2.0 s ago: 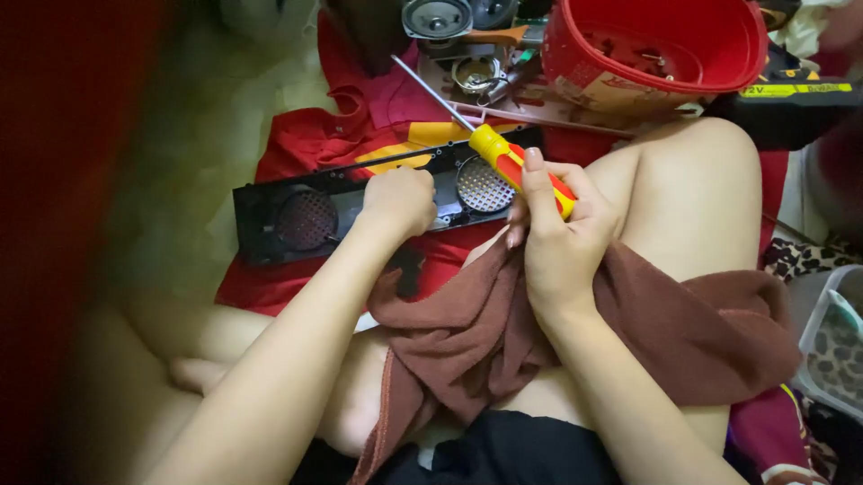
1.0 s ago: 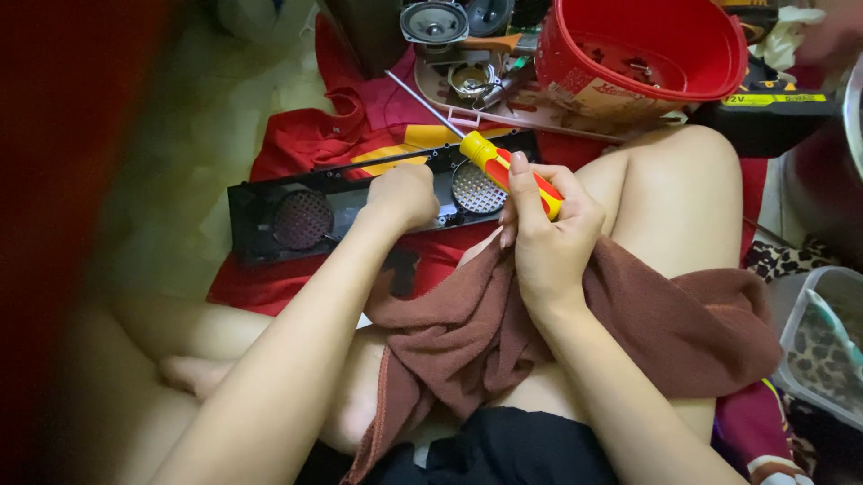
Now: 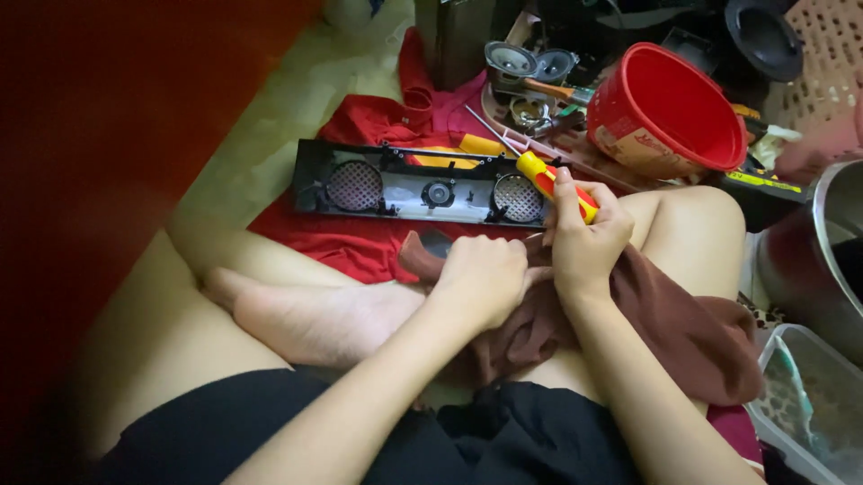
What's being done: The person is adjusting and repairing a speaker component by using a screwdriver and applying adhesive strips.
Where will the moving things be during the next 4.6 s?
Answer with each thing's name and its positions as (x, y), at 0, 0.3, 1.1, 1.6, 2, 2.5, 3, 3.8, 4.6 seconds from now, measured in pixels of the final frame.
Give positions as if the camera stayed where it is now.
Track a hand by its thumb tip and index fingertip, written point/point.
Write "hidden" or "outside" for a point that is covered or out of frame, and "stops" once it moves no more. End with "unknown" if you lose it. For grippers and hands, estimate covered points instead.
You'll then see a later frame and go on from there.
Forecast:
yellow and red screwdriver: (542, 176) (534, 176) (528, 177) stops
brown cloth: (553, 321) (544, 315) (540, 311) (538, 309) (541, 312) (542, 310) (539, 310) (541, 309) (541, 302)
left hand: (528, 274)/(502, 267) (520, 257)/(502, 256) (507, 249)/(494, 264) (470, 261)/(467, 261) (498, 249)/(482, 254) (498, 260)/(473, 267) (496, 255)/(470, 236) (500, 258)/(481, 264) (480, 230)/(479, 242)
right hand: (563, 174)/(557, 187) (552, 174)/(548, 183) (547, 171)/(545, 183) (539, 174)/(541, 183) (536, 177)/(540, 184) (530, 179)/(537, 185) (533, 176)/(540, 181) stops

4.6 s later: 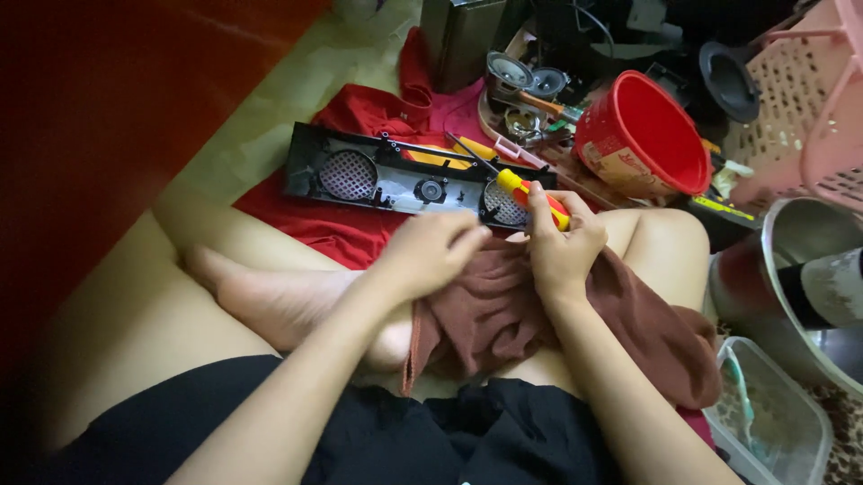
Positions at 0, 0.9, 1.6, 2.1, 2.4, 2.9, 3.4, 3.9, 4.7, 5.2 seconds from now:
yellow and red screwdriver: (519, 189) (532, 190) (521, 193) (547, 195) (574, 187) (597, 200) stops
brown cloth: (526, 307) (544, 308) stops
left hand: (479, 233)/(474, 245) (404, 171)/(398, 160) (399, 167)/(400, 161) (392, 187)/(389, 176) (384, 205)/(381, 185) (451, 219)/(463, 198) (469, 216)/(478, 201) (463, 217)/(464, 207) (467, 220)/(469, 205) (469, 224)/(471, 206)
right hand: (534, 187)/(534, 195) (551, 188)/(548, 197) (539, 193)/(537, 196) (571, 196)/(565, 204) (604, 187)/(593, 204) (627, 203)/(608, 217) (622, 198)/(606, 212) (614, 195)/(597, 209) stops

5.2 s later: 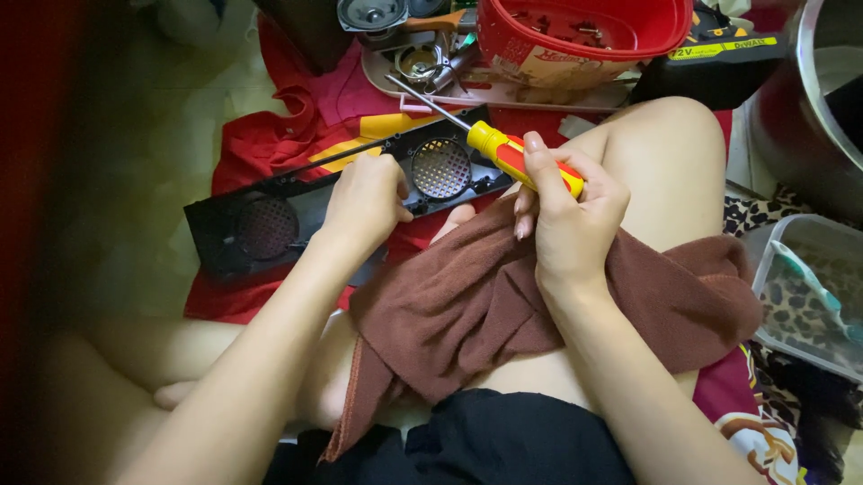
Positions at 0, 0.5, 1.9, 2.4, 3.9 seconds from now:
yellow and red screwdriver: (502, 150) (503, 145) (476, 163) (437, 187) (409, 170)
left hand: (408, 213)/(404, 188) (407, 216)/(404, 191) (432, 197)/(423, 173) (424, 197)/(422, 178) (424, 195)/(427, 179)
right hand: (532, 137)/(521, 158) (534, 134)/(524, 154) (481, 114)/(500, 147) (433, 148)/(457, 178) (387, 181)/(415, 154)

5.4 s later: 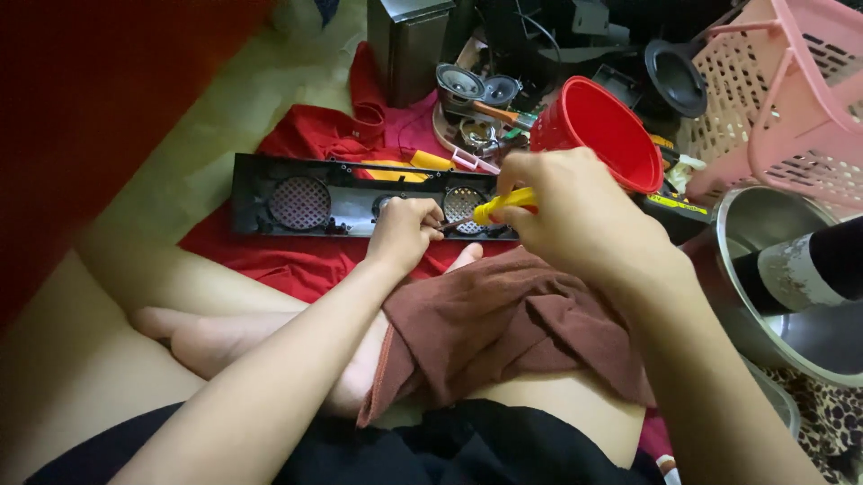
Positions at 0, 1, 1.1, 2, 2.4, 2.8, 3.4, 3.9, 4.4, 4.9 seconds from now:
yellow and red screwdriver: (499, 207) (496, 211) (504, 212) (490, 214) (495, 215) (496, 219) (493, 233) (501, 215) (497, 226) (490, 223)
left hand: (432, 236)/(441, 222) (439, 236)/(444, 225) (440, 234)/(445, 223) (440, 232)/(443, 228) (439, 228)/(440, 224) (442, 249)/(445, 194) (432, 184)/(416, 157) (434, 188)/(421, 165) stops
right hand: (508, 217)/(509, 197) (498, 197)/(533, 197) (508, 226)/(519, 189) (476, 216)/(499, 200) (499, 236)/(501, 206) (495, 221)/(507, 212) (488, 259)/(488, 222) (491, 232)/(502, 204) (492, 230)/(508, 221) (484, 227)/(495, 218)

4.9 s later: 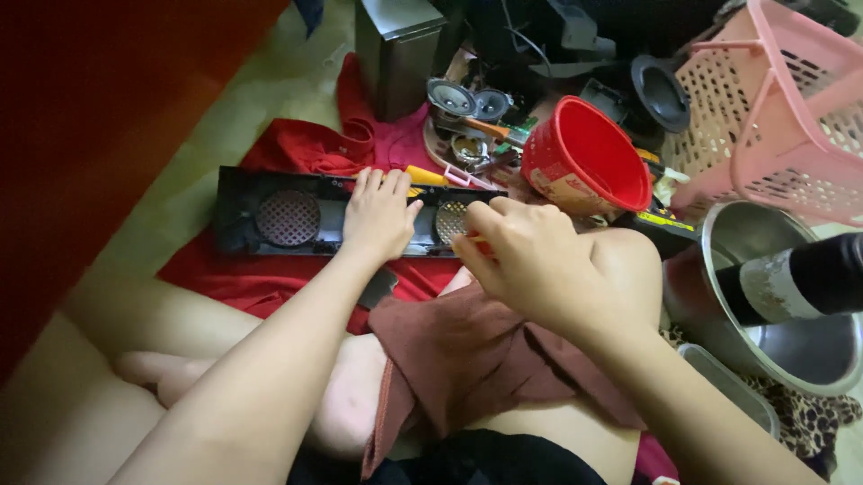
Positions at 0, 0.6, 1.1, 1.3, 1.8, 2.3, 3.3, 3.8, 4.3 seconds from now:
yellow and red screwdriver: (473, 241) (469, 237) (470, 240) (471, 241) (458, 220) (496, 225) (473, 233) (479, 208) (477, 219)
left hand: (420, 203)/(406, 176) (416, 203)/(401, 176) (416, 206)/(400, 176) (417, 208)/(401, 178) (415, 207)/(400, 173) (418, 215)/(399, 173) stops
right hand: (468, 244)/(478, 235) (481, 256)/(483, 231) (438, 233)/(468, 219) (486, 263)/(491, 222) (450, 232)/(471, 211) (510, 251)/(494, 211) (467, 245)/(489, 231) (463, 220)/(480, 201) (469, 211)/(500, 201)

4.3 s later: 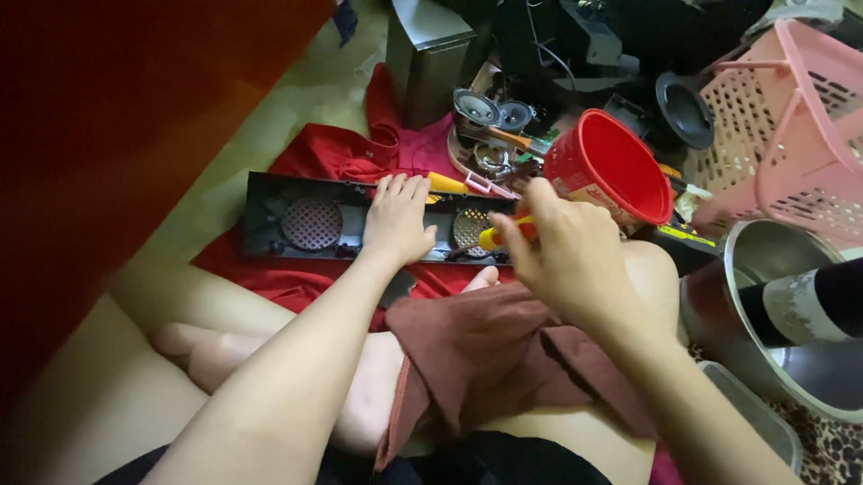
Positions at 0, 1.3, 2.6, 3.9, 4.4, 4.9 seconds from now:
yellow and red screwdriver: (504, 233) (509, 264) (570, 257) (413, 272) (421, 283) (407, 289)
left hand: (435, 228)/(425, 181) (436, 217)/(424, 180) (366, 176)/(348, 132) (373, 282)/(385, 291) (400, 291)/(370, 296) (377, 278)/(365, 290)
right hand: (497, 224)/(528, 216) (507, 293)/(507, 259) (589, 242)/(587, 263) (426, 284)/(425, 258) (440, 289)/(436, 262) (415, 300)/(419, 274)

